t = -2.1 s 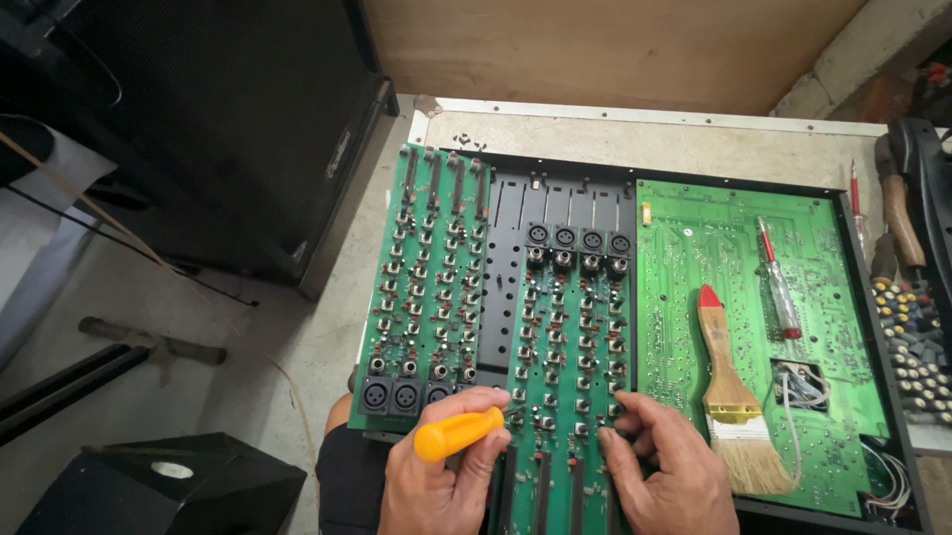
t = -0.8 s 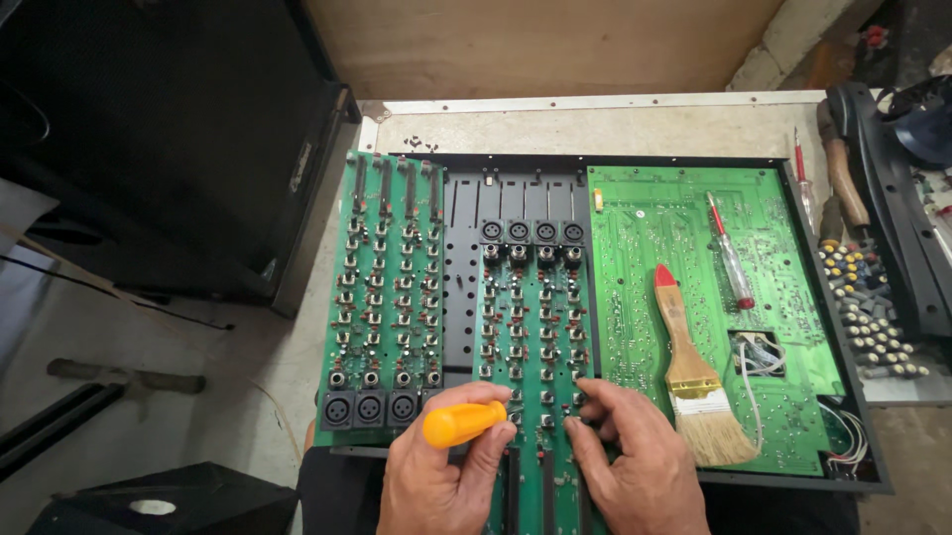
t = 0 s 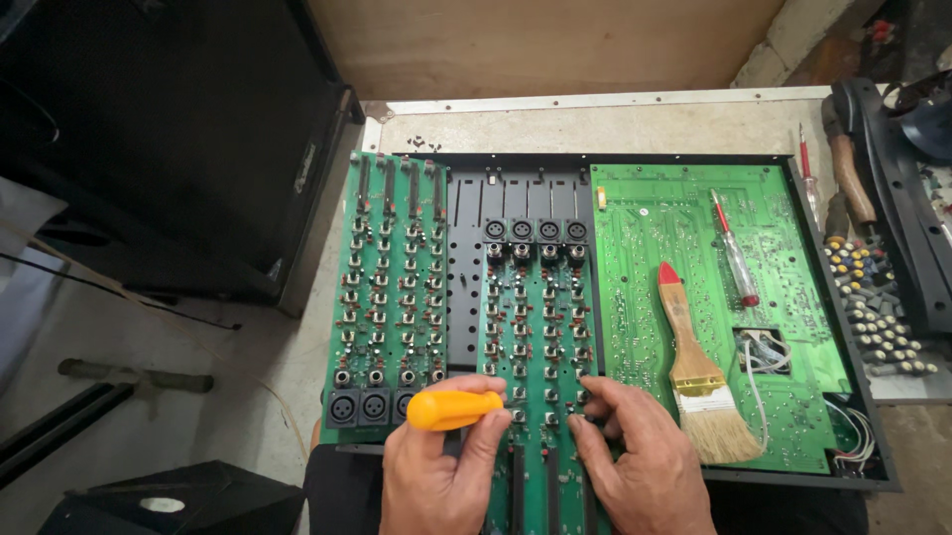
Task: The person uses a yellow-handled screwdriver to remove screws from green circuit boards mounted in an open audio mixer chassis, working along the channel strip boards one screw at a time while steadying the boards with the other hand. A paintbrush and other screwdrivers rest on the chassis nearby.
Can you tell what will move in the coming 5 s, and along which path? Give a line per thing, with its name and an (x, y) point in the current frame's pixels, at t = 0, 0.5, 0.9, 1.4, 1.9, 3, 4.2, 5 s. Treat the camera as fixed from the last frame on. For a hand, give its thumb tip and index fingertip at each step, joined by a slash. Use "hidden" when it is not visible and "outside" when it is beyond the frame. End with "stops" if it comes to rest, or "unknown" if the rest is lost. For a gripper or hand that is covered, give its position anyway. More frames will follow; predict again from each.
yellow-handled screwdriver: (464, 407) (474, 399) (482, 396) (469, 410) (491, 399) (495, 419) (495, 415) (511, 407)
left hand: (499, 413)/(483, 389) (508, 407)/(490, 381) (512, 411)/(499, 385) (502, 414)/(489, 392) (525, 408)/(509, 380) (528, 423)/(515, 398) (533, 416)/(511, 393) (549, 415)/(530, 387)
right hand: (575, 426)/(590, 378) (575, 425)/(591, 377) (575, 424)/(591, 378) (585, 430)/(601, 385) (579, 430)/(594, 384) (578, 429)/(593, 382) (597, 429)/(604, 381) (599, 429)/(605, 388)

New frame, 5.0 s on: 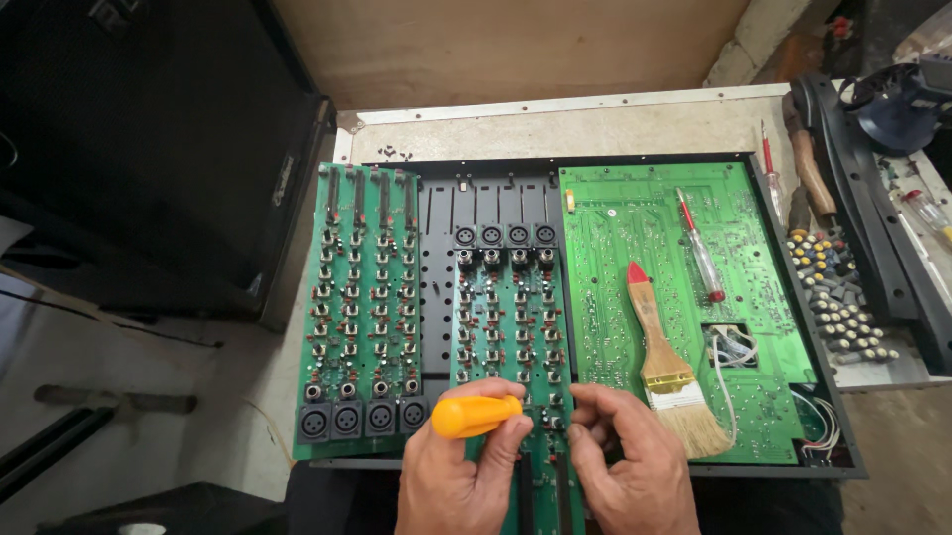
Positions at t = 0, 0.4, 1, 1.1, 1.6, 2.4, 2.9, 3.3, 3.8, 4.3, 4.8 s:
yellow-handled screwdriver: (483, 413) (485, 408) (483, 393) (485, 390) (489, 390) (488, 410) (506, 411) (518, 398) (477, 400) (446, 392) (440, 403)
left hand: (521, 419)/(502, 392) (521, 416)/(501, 389) (515, 402)/(499, 380) (517, 399)/(501, 378) (522, 402)/(506, 380) (526, 413)/(513, 394) (543, 417)/(524, 390) (552, 414)/(533, 384) (516, 403)/(501, 382) (479, 393)/(471, 376) (477, 403)/(467, 387)
right hand: (576, 430)/(580, 389) (574, 431)/(579, 391) (566, 433)/(573, 383) (562, 434)/(570, 384) (559, 434)/(563, 383) (585, 436)/(592, 379) (584, 436)/(589, 379) (584, 435)/(587, 378) (583, 434)/(588, 378) (555, 434)/(570, 375) (554, 416)/(566, 381)

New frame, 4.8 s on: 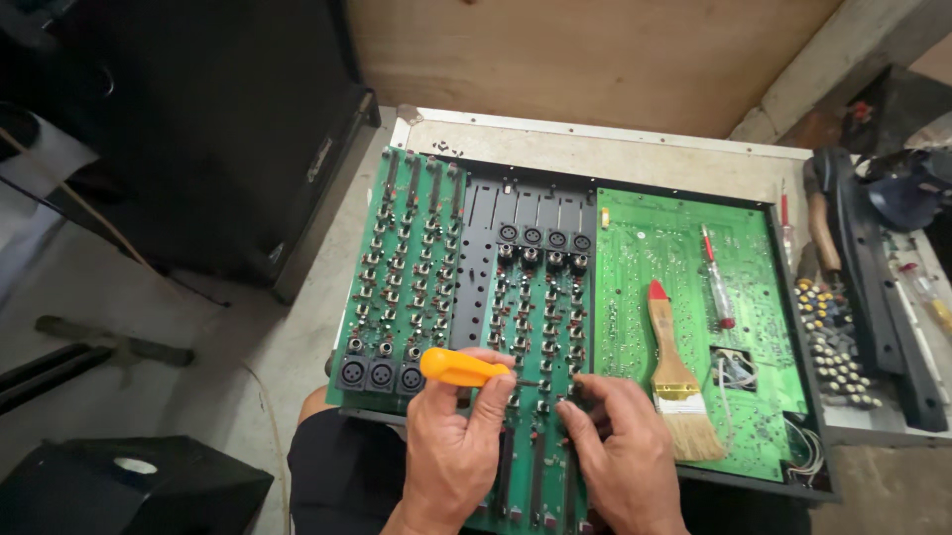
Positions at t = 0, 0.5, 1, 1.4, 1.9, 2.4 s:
yellow-handled screwdriver: (473, 372) (443, 378) (421, 430) (406, 433) (430, 456) (447, 460)
green channel strip circuit board: (535, 370) (530, 372) (515, 419) (522, 409) (541, 423) (540, 428)
left hand: (507, 376)/(499, 362) (479, 385)/(477, 365) (452, 433)/(451, 416) (442, 434)/(441, 414) (464, 460)/(463, 438) (485, 471)/(481, 445)
right hand: (564, 408)/(580, 378) (572, 402)/(581, 378) (563, 461)/(578, 425) (578, 506)/(571, 476) outside/(586, 503) outside/(593, 479)

